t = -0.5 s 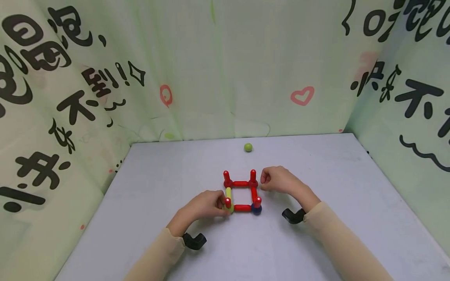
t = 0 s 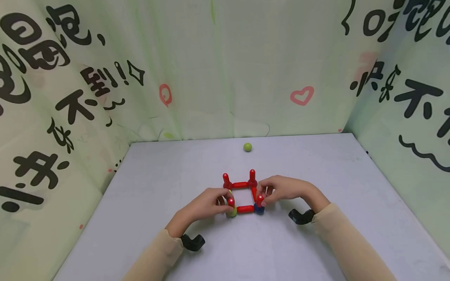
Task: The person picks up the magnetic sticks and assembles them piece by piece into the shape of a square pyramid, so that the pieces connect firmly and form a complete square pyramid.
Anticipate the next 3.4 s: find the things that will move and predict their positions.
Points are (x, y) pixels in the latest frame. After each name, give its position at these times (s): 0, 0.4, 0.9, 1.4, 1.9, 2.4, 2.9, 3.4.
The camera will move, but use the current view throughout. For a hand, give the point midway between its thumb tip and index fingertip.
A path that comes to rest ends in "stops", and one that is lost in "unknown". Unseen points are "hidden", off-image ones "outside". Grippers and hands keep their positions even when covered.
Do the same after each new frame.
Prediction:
red magnetic stick: (252, 176) (252, 176) (252, 176) (252, 175) (249, 181) (246, 183) stops
green magnetic ball: (247, 147) (247, 147) (247, 147) (247, 147) (247, 147) (247, 147) (247, 147) (247, 159)
left hand: (239, 206) (241, 199) (243, 196) (232, 177) (239, 182) (239, 183) (234, 184) (235, 183)
right hand: (266, 200) (257, 196) (255, 191) (258, 170) (253, 180) (252, 181) (256, 154) (258, 154)

